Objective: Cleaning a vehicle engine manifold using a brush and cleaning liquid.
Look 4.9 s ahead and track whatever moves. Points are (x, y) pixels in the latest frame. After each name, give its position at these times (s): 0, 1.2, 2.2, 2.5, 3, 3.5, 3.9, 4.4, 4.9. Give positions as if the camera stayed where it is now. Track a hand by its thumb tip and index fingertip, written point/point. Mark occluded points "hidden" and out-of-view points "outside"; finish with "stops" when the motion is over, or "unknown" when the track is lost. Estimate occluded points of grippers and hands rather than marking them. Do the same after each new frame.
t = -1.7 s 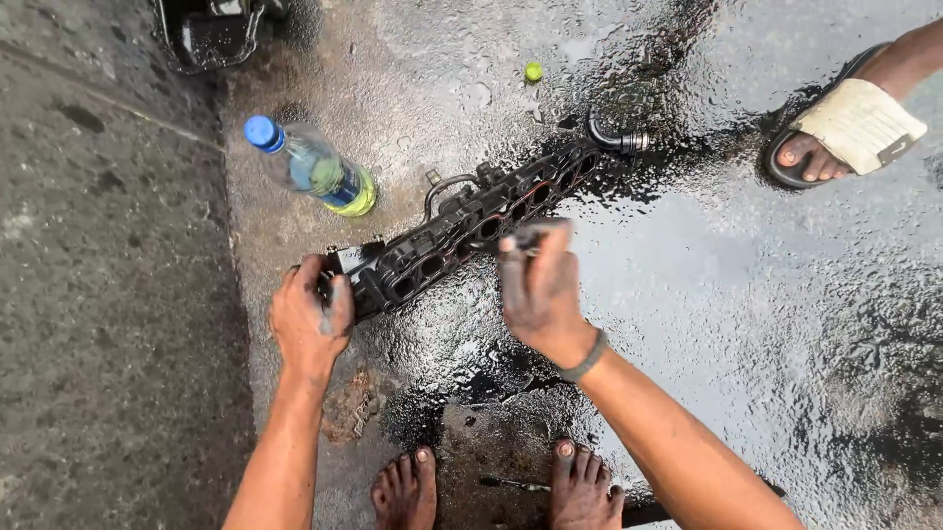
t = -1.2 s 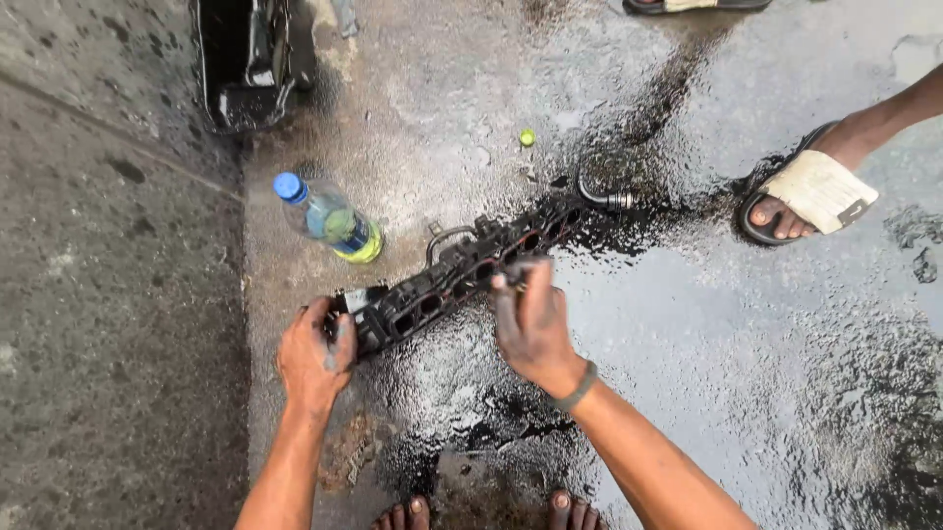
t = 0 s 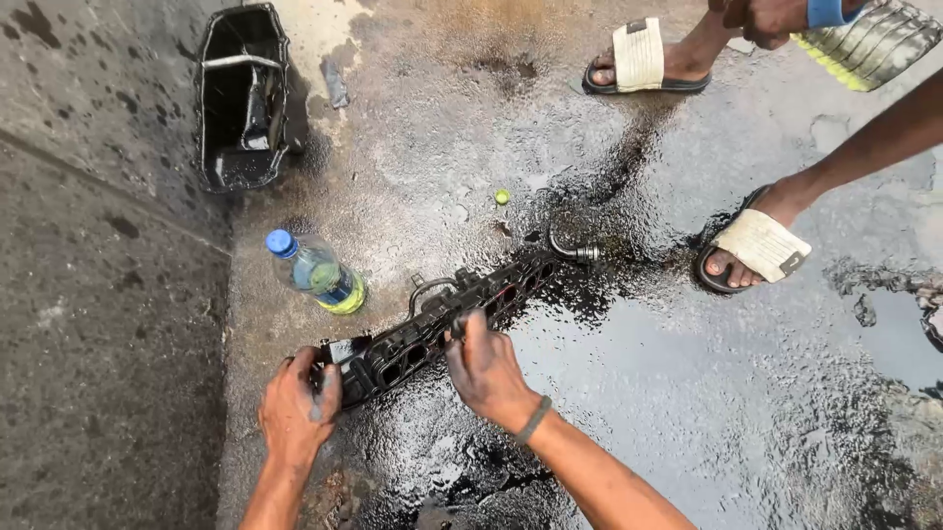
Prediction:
thin dark cleaning brush: (460, 322) (498, 318) (482, 324) (492, 333) (490, 329) (477, 329) (480, 335) (486, 333) (508, 340)
right hand: (465, 337)/(468, 339) (486, 318)/(493, 320) (477, 320)/(483, 325) (485, 320)/(492, 325) (495, 327)/(500, 330) (482, 331)/(491, 332) (485, 328)/(491, 333) (490, 324)/(497, 330) (510, 334)/(514, 341)

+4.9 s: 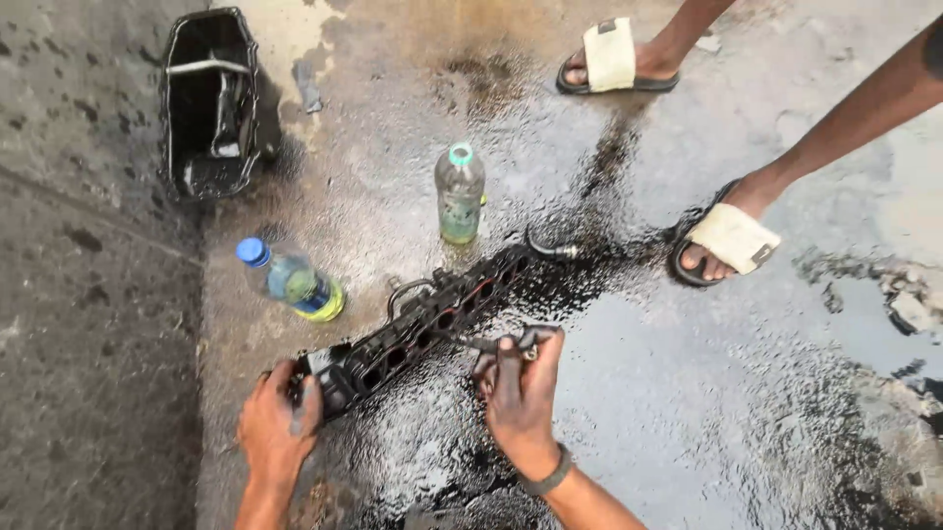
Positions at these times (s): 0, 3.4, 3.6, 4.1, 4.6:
thin dark cleaning brush: (489, 344) (467, 344) (464, 344) (463, 338) (479, 344)
right hand: (491, 338)/(495, 345) (479, 340)/(480, 339) (462, 339)/(469, 336) (480, 332)/(482, 340) (498, 335)/(504, 343)

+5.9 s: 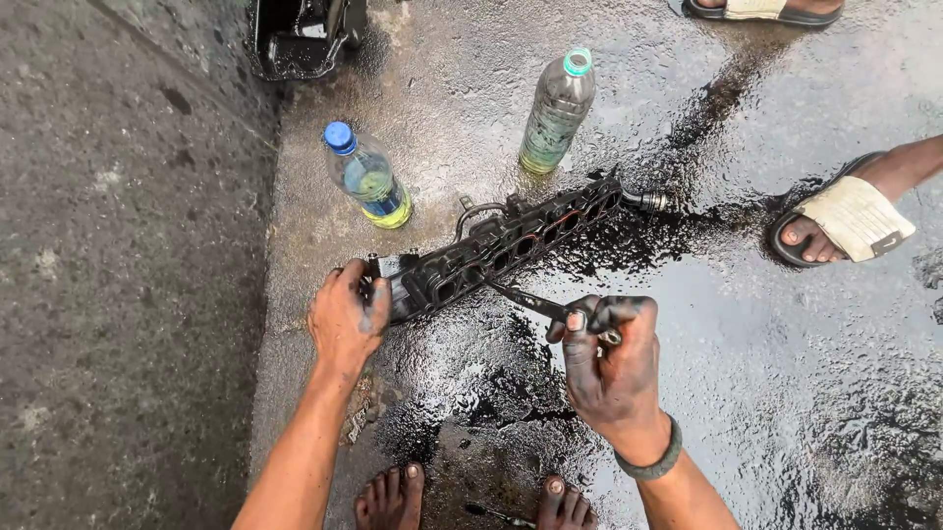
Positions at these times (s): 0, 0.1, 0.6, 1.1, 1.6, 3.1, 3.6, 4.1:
black engine intake manifold: (498, 244) (498, 242) (499, 249) (504, 244) (512, 247) (514, 258) stops
thin dark cleaning brush: (551, 309) (550, 308) (535, 280) (509, 299) (519, 293) (531, 335) (541, 332) (543, 328)
left hand: (380, 281)/(366, 271) (380, 282)/(366, 272) (379, 284)/(367, 275) (383, 282)/(373, 276) (389, 281)/(376, 271) (427, 289)/(408, 259) (423, 292)/(401, 256) (420, 287)/(399, 251)
right hand: (578, 321)/(601, 322) (574, 318)/(598, 321) (551, 275)/(561, 281) (559, 322)/(567, 334) (574, 335)/(547, 305) (552, 370)/(544, 356) (574, 371)/(550, 337) (583, 377)/(553, 336)

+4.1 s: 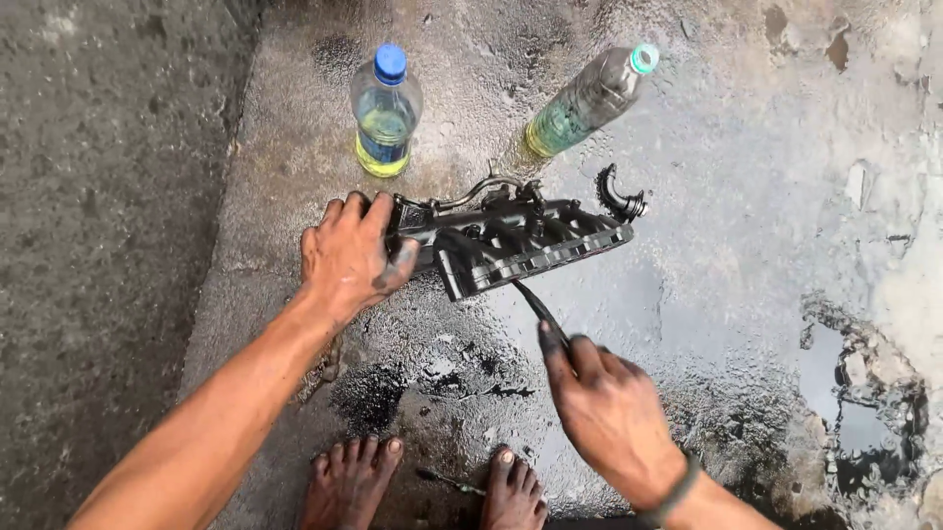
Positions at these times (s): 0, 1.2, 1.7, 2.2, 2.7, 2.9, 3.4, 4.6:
black engine intake manifold: (513, 240) (486, 228) (486, 231) (480, 223) (486, 231) (489, 225) (492, 235) (512, 242)
thin dark cleaning brush: (544, 315) (558, 285) (542, 283) (556, 280) (543, 279) (553, 277) (524, 270) (548, 313)
left hand: (409, 250)/(386, 205) (387, 223)/(364, 183) (387, 220)/(364, 187) (386, 220)/(361, 187) (387, 224)/(363, 195) (383, 219)/(360, 197) (388, 228)/(369, 209) (400, 243)/(373, 199)
right hand: (578, 368)/(554, 325) (574, 342)/(570, 321) (560, 331)/(558, 304) (564, 332)/(563, 306) (559, 329)/(560, 310) (572, 331)/(575, 316) (533, 316)/(540, 306) (581, 363)/(565, 328)

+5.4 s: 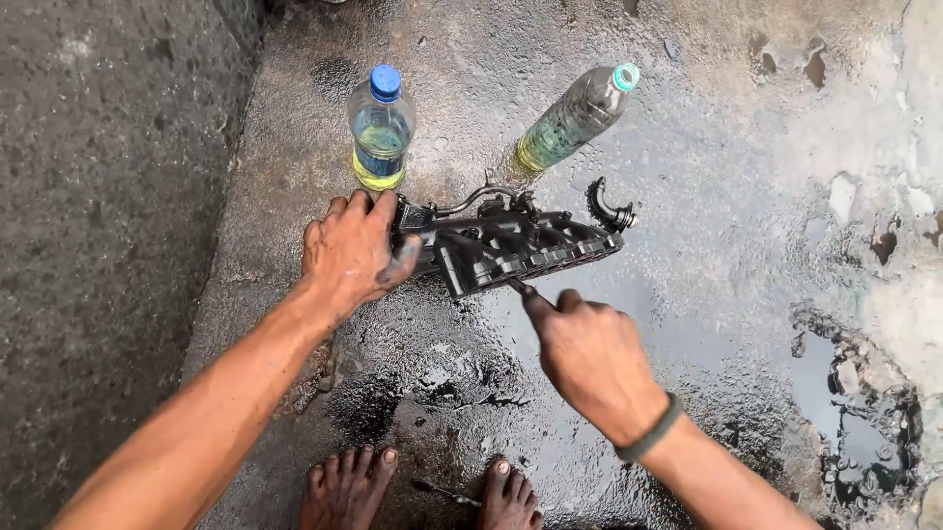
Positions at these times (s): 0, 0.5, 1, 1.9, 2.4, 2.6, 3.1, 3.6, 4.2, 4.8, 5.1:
black engine intake manifold: (513, 246) (511, 223) (511, 233) (520, 218) (513, 228) (511, 230) (516, 238) (514, 231) (515, 226) (529, 219) (526, 213)
thin dark cleaning brush: (525, 291) (555, 281) (550, 276) (581, 283) (530, 279) (564, 292) (538, 280) (570, 290) (563, 291) (558, 265) (565, 254)
left hand: (411, 242)/(386, 201) (412, 229)/(385, 187) (410, 224)/(381, 194) (425, 219)/(393, 191) (426, 230)/(393, 192) (420, 227)/(393, 192) (424, 232)/(395, 195) (422, 226)/(395, 193) (417, 234)/(390, 188) (419, 222)/(398, 187) (411, 219)/(386, 199)
right hand: (564, 324)/(538, 294) (609, 315)/(568, 284) (586, 315)/(561, 288) (601, 313)/(597, 309) (544, 304)/(534, 289) (592, 317)/(580, 306) (559, 300)/(552, 292) (596, 319)/(588, 307) (590, 329)/(575, 306) (573, 309)/(573, 292) (575, 295)/(576, 284)

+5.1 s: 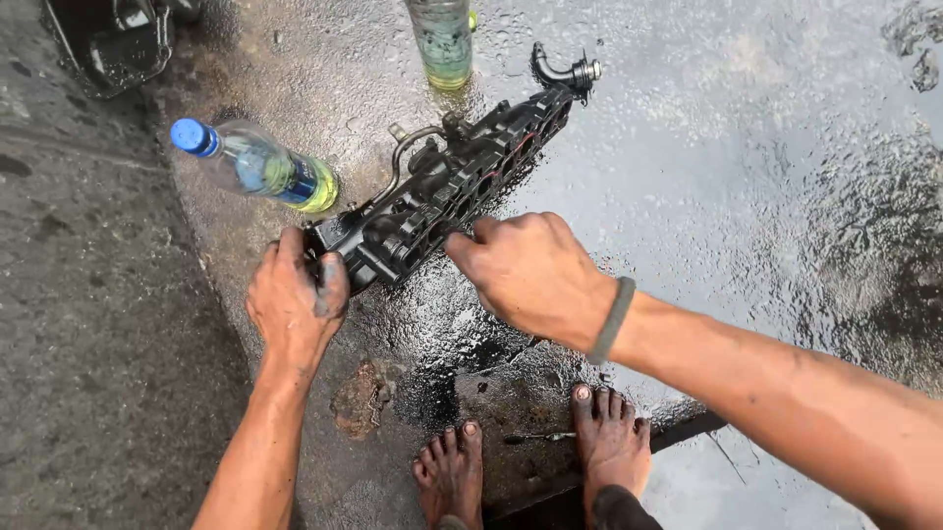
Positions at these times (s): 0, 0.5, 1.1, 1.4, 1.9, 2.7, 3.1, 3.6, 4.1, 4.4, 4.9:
black engine intake manifold: (445, 184) (435, 178) (443, 200) (443, 199) (441, 195) (447, 206) (445, 203) (438, 193) (440, 200) (440, 198) (441, 189)
thin dark cleaning brush: (454, 228) (473, 227) (450, 246) (451, 250) (471, 260) (439, 289) (429, 295) (445, 288) (449, 288) (462, 293) (442, 282)
right hand: (486, 263)/(481, 252) (533, 262)/(515, 247) (484, 261)/(478, 268) (478, 265)/(463, 259) (506, 266)/(495, 266) (461, 296)/(455, 298) (459, 317)/(457, 313) (487, 320)/(490, 317) (473, 321)/(485, 314) (492, 320)/(497, 320) (482, 307)/(474, 303)

